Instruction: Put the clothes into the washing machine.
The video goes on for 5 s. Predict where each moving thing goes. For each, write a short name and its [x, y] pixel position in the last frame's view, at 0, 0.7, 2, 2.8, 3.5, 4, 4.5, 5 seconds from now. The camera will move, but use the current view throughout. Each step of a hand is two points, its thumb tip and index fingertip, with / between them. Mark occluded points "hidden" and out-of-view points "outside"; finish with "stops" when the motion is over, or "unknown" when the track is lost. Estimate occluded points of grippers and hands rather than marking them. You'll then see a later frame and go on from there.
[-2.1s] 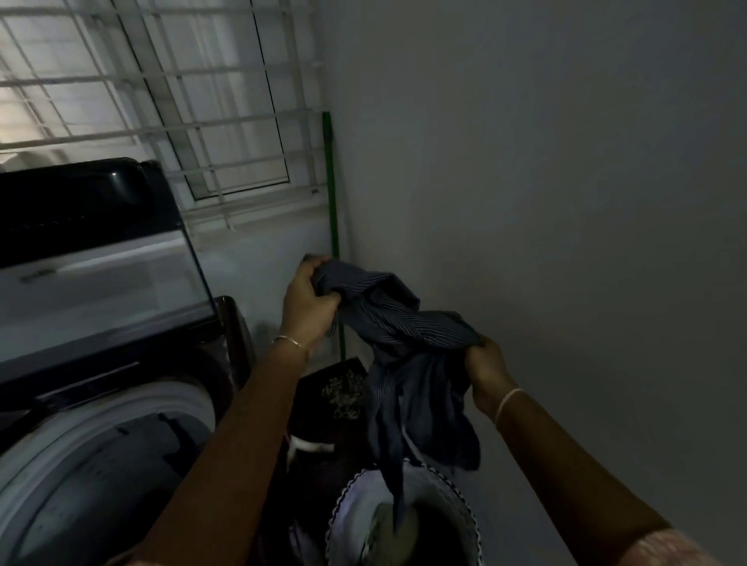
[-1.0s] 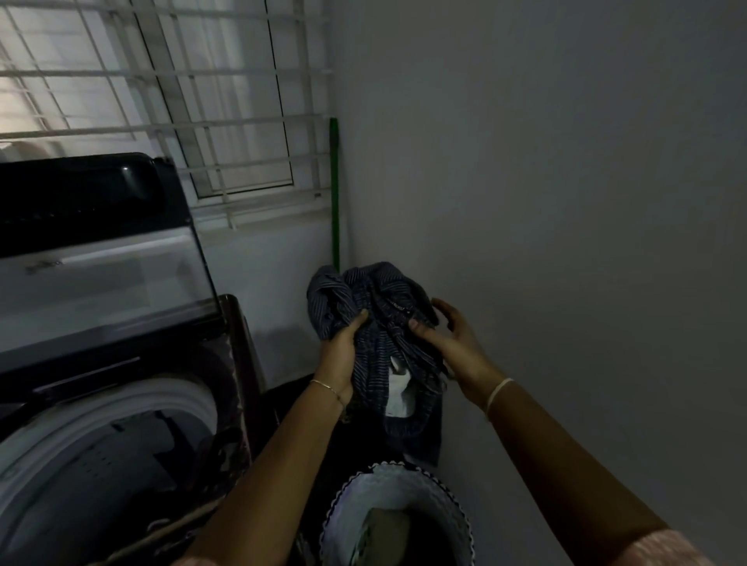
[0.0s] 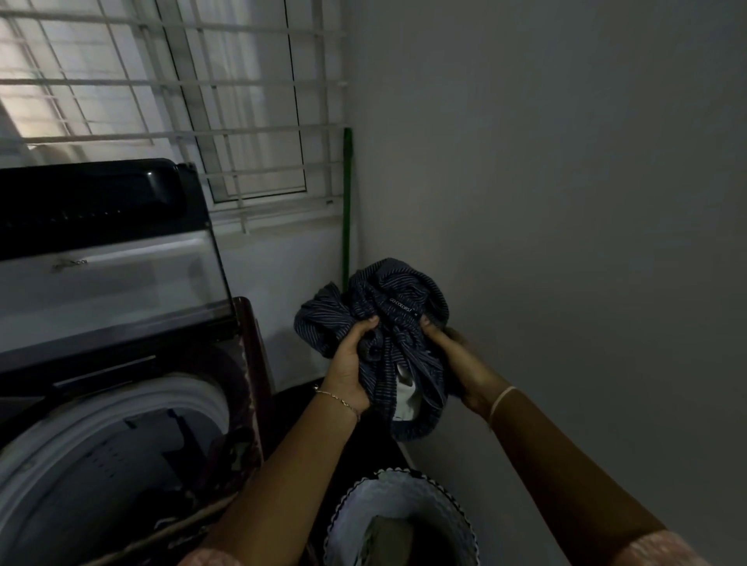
dark blue striped garment: [391, 333] [399, 327] [338, 373] [87, 407] [140, 469] [139, 485] hidden hidden
left hand: [386, 320]/[405, 323] [371, 303]/[401, 300] [308, 378]/[337, 387] [36, 426]/[56, 404] [95, 511]/[105, 508] [93, 505]/[102, 500] [160, 424]/[176, 416] [372, 402]/[379, 398]
right hand: [420, 314]/[410, 323] [465, 332]/[418, 347] [365, 350]/[330, 354] [125, 384]/[91, 390] [171, 443]/[181, 445] [163, 479]/[178, 472] [198, 396]/[181, 395] [385, 392]/[373, 386]

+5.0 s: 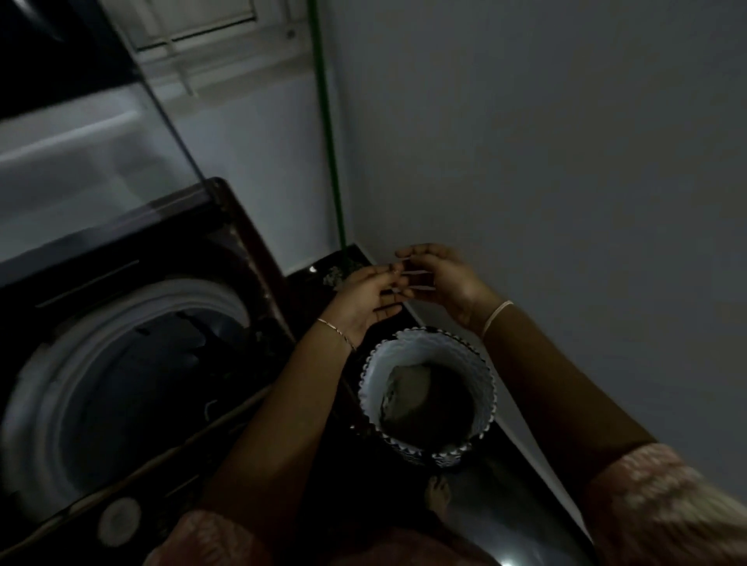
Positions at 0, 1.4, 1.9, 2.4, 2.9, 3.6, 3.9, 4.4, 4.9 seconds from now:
beige trousers: [420, 403] hidden hidden [437, 365] [439, 334] [430, 367] [407, 371] [481, 267] [431, 257]

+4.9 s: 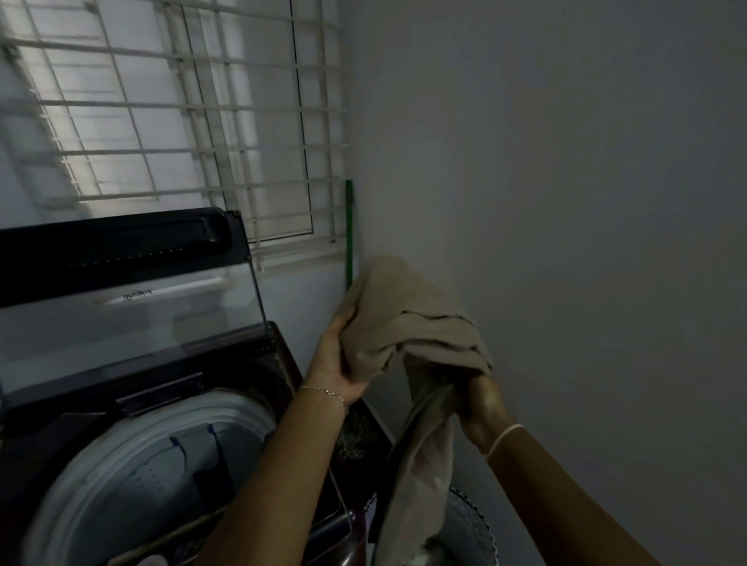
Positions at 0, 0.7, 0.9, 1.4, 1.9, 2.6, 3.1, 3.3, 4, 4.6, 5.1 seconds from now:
beige trousers: [414, 344] [394, 357] [383, 365] [381, 358] [390, 341] [391, 353] [384, 353] [385, 346] [355, 357] [213, 389] [171, 438]
left hand: [360, 306]/[379, 306] [379, 307]/[409, 346] [373, 322]/[398, 343] [347, 331]/[379, 328] [338, 325]/[372, 317] [336, 357]/[378, 356] [331, 358]/[359, 345] [329, 362]/[357, 347] [318, 360]/[320, 377] unknown
right hand: [461, 358]/[448, 351] [398, 333]/[392, 316] [380, 364]/[370, 342] [401, 406]/[408, 332] [436, 366]/[416, 362] [438, 347]/[405, 339] [424, 360]/[407, 355] [439, 358]/[405, 355] [415, 334]/[379, 339] [263, 360]/[244, 368] [190, 399]/[190, 407]

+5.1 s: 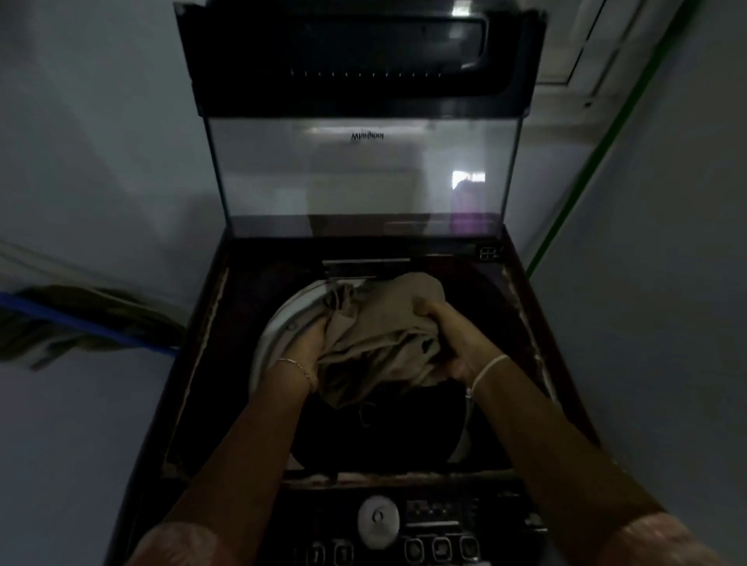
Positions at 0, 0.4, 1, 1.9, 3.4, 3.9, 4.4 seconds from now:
beige trousers: [383, 338] [381, 353] [395, 353] hidden hidden hidden hidden
white floral sheet: outside outside outside outside hidden [595, 528] outside
left hand: [341, 308]/[356, 311] [349, 330]/[352, 340] [369, 328]/[379, 331] [737, 408]/[745, 414] unknown

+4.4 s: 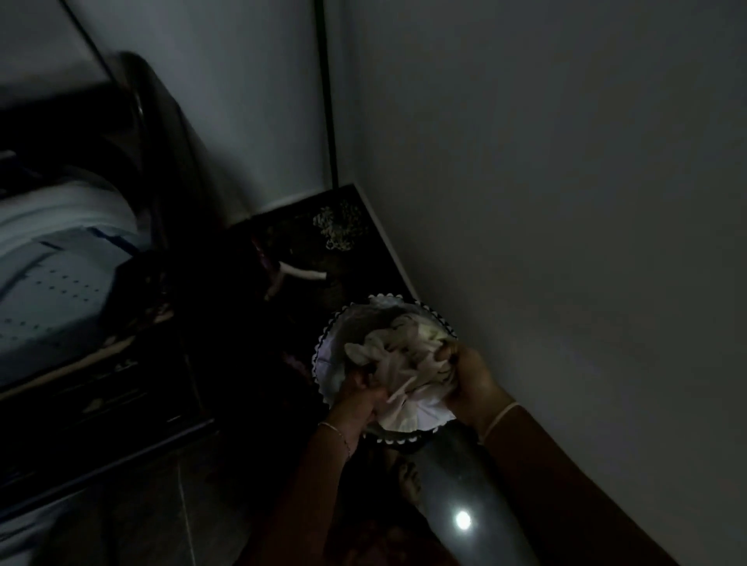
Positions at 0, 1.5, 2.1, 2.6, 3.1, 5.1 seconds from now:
white floral sheet: [406, 371] [338, 305] hidden [316, 296] [354, 208] [311, 160]
left hand: [386, 399]/[385, 375] [265, 200]/[305, 199] [267, 77]/[288, 84] [273, 79]/[312, 62] outside [275, 99]/[308, 95]
right hand: [434, 361]/[406, 354] [538, 126]/[517, 91] unknown

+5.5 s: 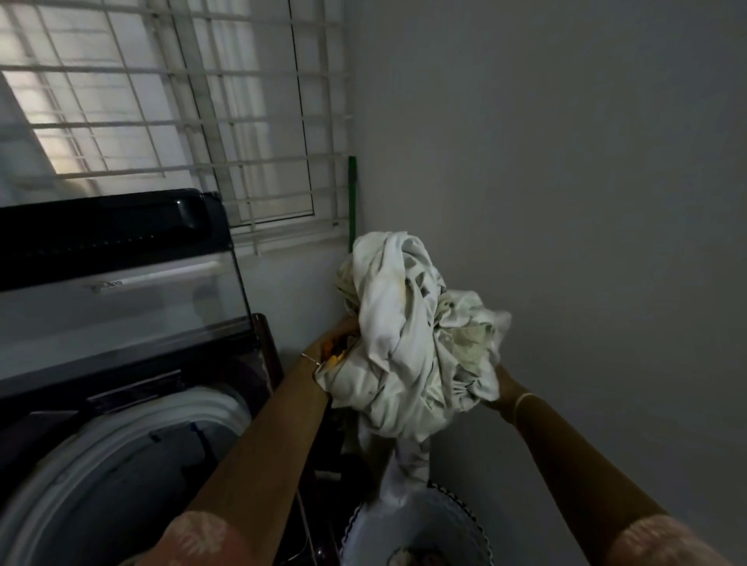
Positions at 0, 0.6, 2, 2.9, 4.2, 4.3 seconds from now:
white floral sheet: [409, 361] [405, 336] [437, 325] [438, 318] [153, 405] [134, 411]

